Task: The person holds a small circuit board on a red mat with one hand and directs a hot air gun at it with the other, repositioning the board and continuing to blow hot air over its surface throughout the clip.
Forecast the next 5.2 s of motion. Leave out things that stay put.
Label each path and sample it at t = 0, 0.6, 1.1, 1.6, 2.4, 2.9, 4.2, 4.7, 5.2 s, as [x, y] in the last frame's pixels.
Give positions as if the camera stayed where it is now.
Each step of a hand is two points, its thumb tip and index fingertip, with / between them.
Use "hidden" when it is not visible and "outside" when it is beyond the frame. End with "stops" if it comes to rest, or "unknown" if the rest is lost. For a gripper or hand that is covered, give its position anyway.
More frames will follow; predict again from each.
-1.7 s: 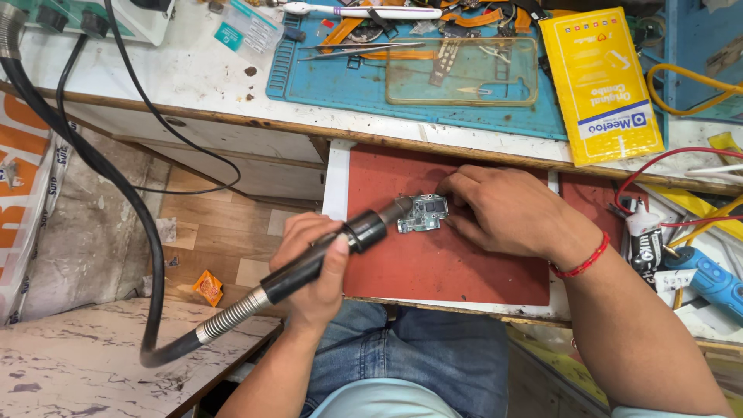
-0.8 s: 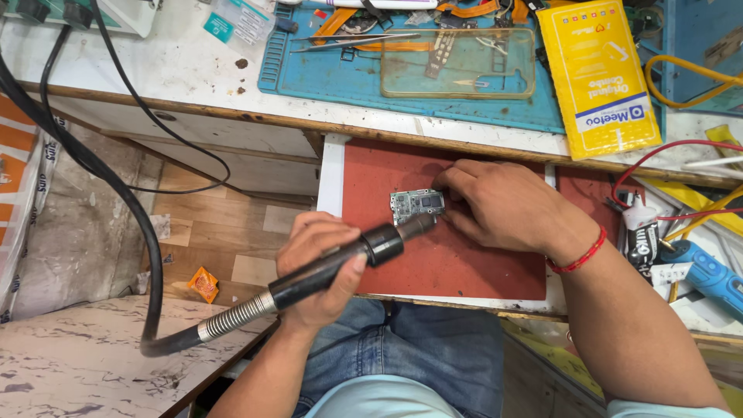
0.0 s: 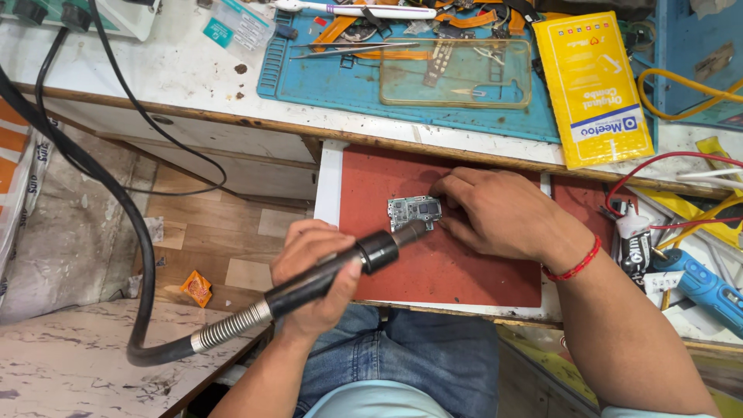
black hot air gun with hose: [332, 272] [318, 257] [321, 262] [323, 263] [316, 254] stops
left hand: [359, 261]/[350, 242] [342, 242]/[334, 228] [348, 248]/[338, 231] [350, 250]/[340, 233] [341, 242]/[332, 226] stops

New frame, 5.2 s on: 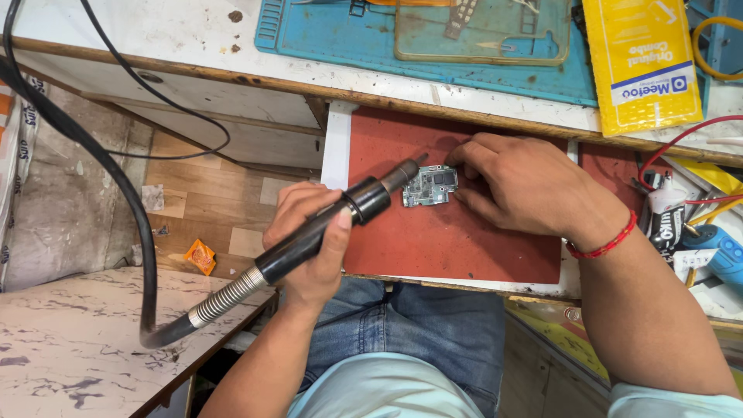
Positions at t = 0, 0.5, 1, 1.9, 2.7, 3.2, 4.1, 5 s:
black hot air gun with hose: [322, 230] [323, 230] [326, 229] [340, 248] [346, 247] [342, 248] [331, 234] [339, 244]
left hand: [348, 214]/[338, 197] [349, 213]/[339, 195] [351, 214]/[341, 195] [368, 237]/[359, 214] [374, 236]/[362, 215] [372, 235]/[360, 215] [356, 220]/[347, 205] [366, 231]/[357, 212]

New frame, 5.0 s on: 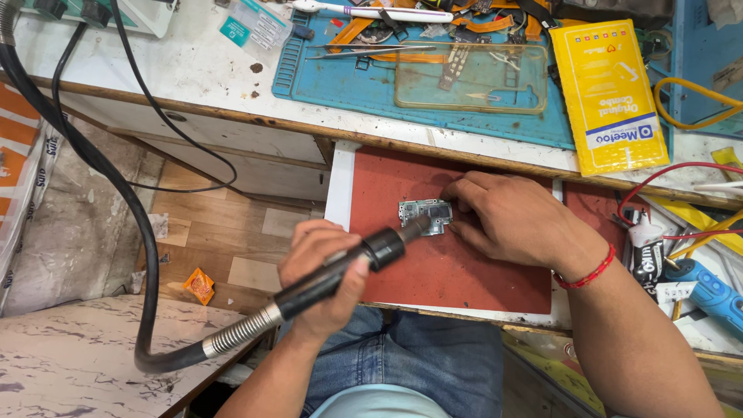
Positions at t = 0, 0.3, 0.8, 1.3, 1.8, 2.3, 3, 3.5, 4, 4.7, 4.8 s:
black hot air gun with hose: [339, 273] [328, 264] [330, 276] [330, 268] [327, 264] [329, 262] [341, 271] [341, 273] [345, 275] [345, 274] [337, 268]
left hand: [365, 260]/[357, 242] [351, 250]/[343, 233] [354, 264]/[349, 249] [354, 253]/[346, 236] [350, 249]/[341, 234] [353, 248]/[344, 233] [367, 259]/[357, 239] [368, 258]/[356, 240] [373, 265]/[362, 245] [374, 266]/[363, 246] [364, 253]/[352, 235]

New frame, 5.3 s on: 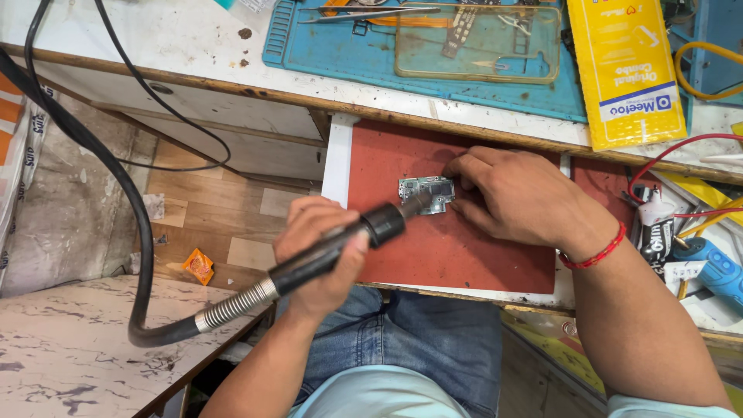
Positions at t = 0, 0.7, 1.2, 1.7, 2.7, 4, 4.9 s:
black hot air gun with hose: [336, 248] [343, 257] [343, 256] [344, 261] [338, 257] [331, 247] [335, 252]
left hand: [364, 238]/[352, 218] [372, 248]/[361, 228] [371, 246]/[360, 226] [372, 251]/[363, 231] [366, 243]/[356, 227] [358, 232]/[346, 216] [364, 239]/[352, 223]

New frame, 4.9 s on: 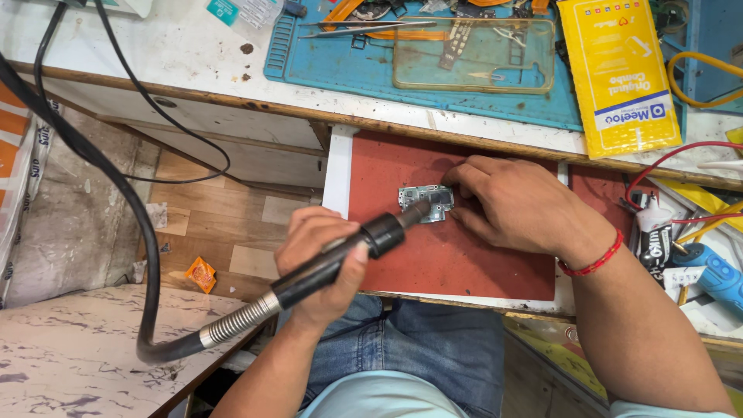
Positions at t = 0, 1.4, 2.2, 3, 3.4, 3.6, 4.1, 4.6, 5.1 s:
left hand: [365, 247]/[353, 231] [359, 243]/[349, 227] [356, 243]/[348, 228] [357, 239]/[348, 224] [364, 246]/[351, 226] [375, 261]/[364, 242] [365, 257]/[356, 240] [361, 256]/[353, 239] [356, 254]/[349, 238]

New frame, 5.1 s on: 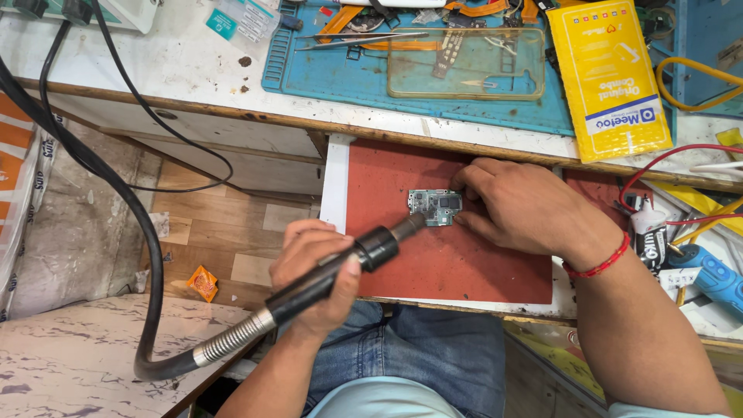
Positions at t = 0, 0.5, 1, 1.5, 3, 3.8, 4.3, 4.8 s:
black hot air gun with hose: [331, 274] [324, 268] [330, 258] [336, 245] [327, 248] [322, 251] [333, 257] [334, 259]
left hand: [355, 260]/[348, 244] [344, 250]/[337, 239] [355, 247]/[345, 231] [363, 235]/[349, 219] [350, 232]/[340, 219] [346, 236]/[335, 222] [357, 243]/[345, 230] [359, 248]/[347, 229]
right hand: [463, 220]/[458, 187] [463, 218]/[458, 187] [450, 216]/[446, 193] [457, 211]/[438, 179] [448, 210]/[438, 179] [453, 213]/[441, 183] stops

